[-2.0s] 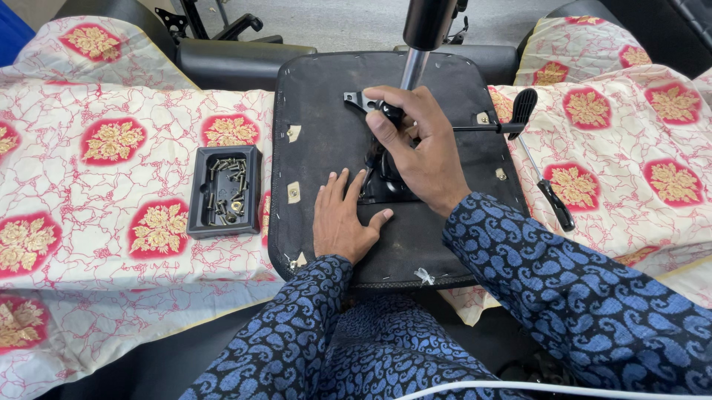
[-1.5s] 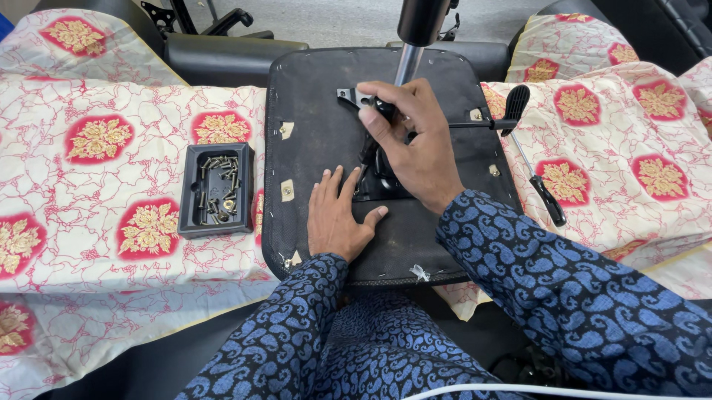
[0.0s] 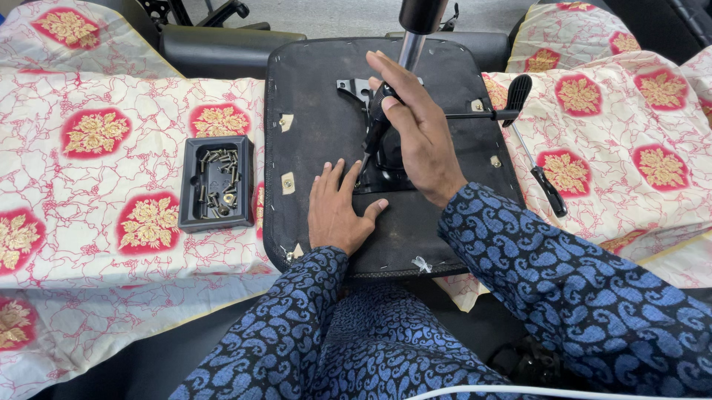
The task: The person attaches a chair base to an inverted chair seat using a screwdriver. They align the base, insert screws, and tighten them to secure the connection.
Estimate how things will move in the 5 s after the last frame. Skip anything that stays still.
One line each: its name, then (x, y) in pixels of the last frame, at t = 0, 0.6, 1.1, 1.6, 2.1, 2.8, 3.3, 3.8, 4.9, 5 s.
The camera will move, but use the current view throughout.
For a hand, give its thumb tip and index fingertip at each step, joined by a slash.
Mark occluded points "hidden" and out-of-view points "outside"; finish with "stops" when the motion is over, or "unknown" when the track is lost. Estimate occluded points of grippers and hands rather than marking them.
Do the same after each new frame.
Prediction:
right hand: (375, 95)/(368, 58) (367, 107)/(365, 69) (352, 126)/(346, 95) (363, 114)/(361, 89) (368, 118)/(362, 85) (393, 88)/(381, 67) (391, 107)/(381, 77) (400, 99)/(396, 69) (387, 100)/(381, 62) (376, 108)/(370, 76)

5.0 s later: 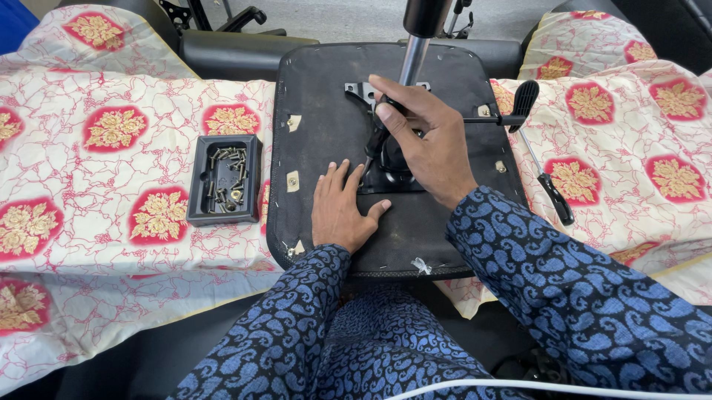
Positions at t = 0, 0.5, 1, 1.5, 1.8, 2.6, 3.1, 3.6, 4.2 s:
right hand: (378, 110)/(373, 79) (375, 121)/(375, 81) (380, 117)/(378, 90) (387, 112)/(383, 83) (381, 117)/(382, 82) (365, 98)/(359, 79) (380, 102)/(374, 78) (386, 92)/(380, 66) (384, 108)/(379, 72)

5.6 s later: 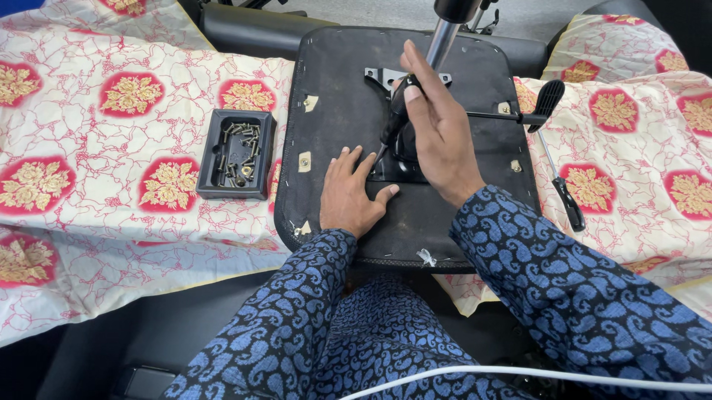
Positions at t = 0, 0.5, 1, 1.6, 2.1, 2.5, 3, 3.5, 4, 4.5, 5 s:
right hand: (399, 94)/(399, 56) (413, 84)/(416, 46) (400, 88)/(398, 53) (405, 93)/(406, 59) (403, 101)/(405, 67) (409, 95)/(412, 53) (401, 99)/(403, 66) (399, 103)/(399, 75) (401, 103)/(403, 73) (396, 98)/(396, 69) (404, 100)/(406, 67)

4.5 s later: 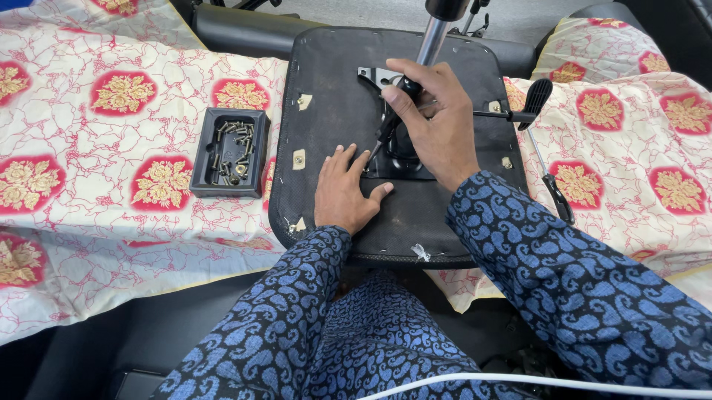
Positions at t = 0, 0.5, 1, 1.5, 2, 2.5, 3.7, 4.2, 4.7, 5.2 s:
black-handled screwdriver: (388, 124) (391, 125) (391, 126) (393, 127) (388, 127) (402, 122) (419, 120) (444, 99) (503, 92) (489, 6)
left hand: (390, 188)/(364, 151) (390, 188)/(364, 151) (389, 188)/(364, 152) (390, 188)/(364, 151) (385, 187)/(363, 150) (289, 150)/(279, 123) (236, 147)/(233, 135) (273, 80)/(280, 72) (323, 62)/(325, 63) (356, 50)/(355, 51)
right hand: (390, 92)/(390, 65) (397, 95)/(400, 62) (393, 97)/(396, 69) (397, 98)/(399, 75) (386, 108)/(390, 78) (401, 115)/(421, 62) (424, 107)/(443, 63) (483, 67)/(504, 50) (553, 66)/(578, 66) outside

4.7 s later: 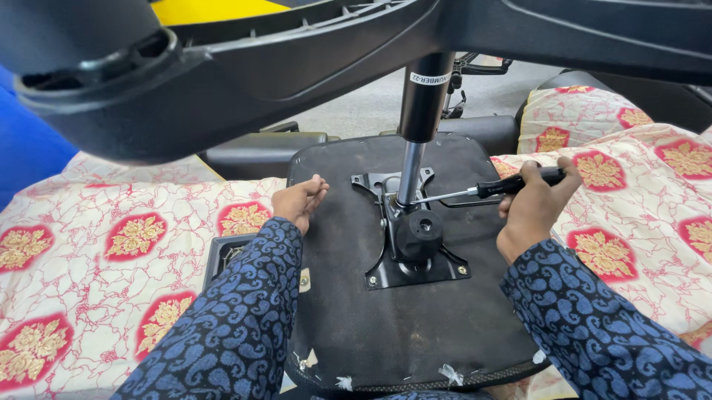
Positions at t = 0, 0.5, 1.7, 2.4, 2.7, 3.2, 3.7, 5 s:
black-handled screwdriver: (489, 189) (455, 121) (383, 126) (379, 129) (369, 121) (357, 126) (354, 130) (354, 135)
left hand: (317, 182)/(320, 181) (345, 168)/(345, 167) (356, 170)/(355, 160) (354, 173)/(348, 150) (353, 171)/(350, 157) (352, 170)/(349, 163) (353, 172)/(349, 167) (349, 176)/(348, 169)
right hand: (529, 163)/(554, 157) (468, 102)/(490, 78) (386, 98)/(396, 70) (380, 102)/(387, 74) (379, 92)/(374, 64) (358, 97)/(347, 71) (355, 96)/(346, 81) (366, 107)/(358, 113)

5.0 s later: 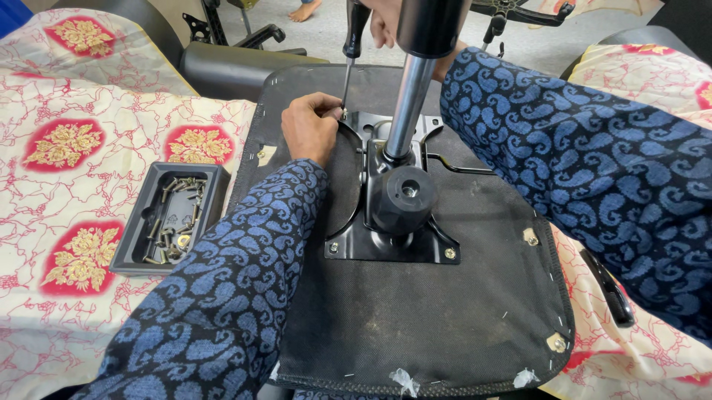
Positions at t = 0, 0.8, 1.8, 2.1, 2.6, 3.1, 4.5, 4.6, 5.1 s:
black-handled screwdriver: (352, 49) (351, 48) (346, 42) (337, 33) (343, 23) (342, 26) (357, 27) (355, 26) (349, 24)
small metal screw: (342, 112) (342, 109) (341, 108) (339, 106) (337, 93) (338, 97) (342, 95) stops
left hand: (337, 109)/(337, 100) (337, 107)/(335, 91) (340, 110)/(336, 96) (337, 120)/(336, 93) (345, 143)/(336, 87) (346, 153)/(330, 96) (341, 152)/(333, 122) stops
right hand: (373, 5)/(363, 17) outside/(357, 5) outside outside outside outside outside outside outside

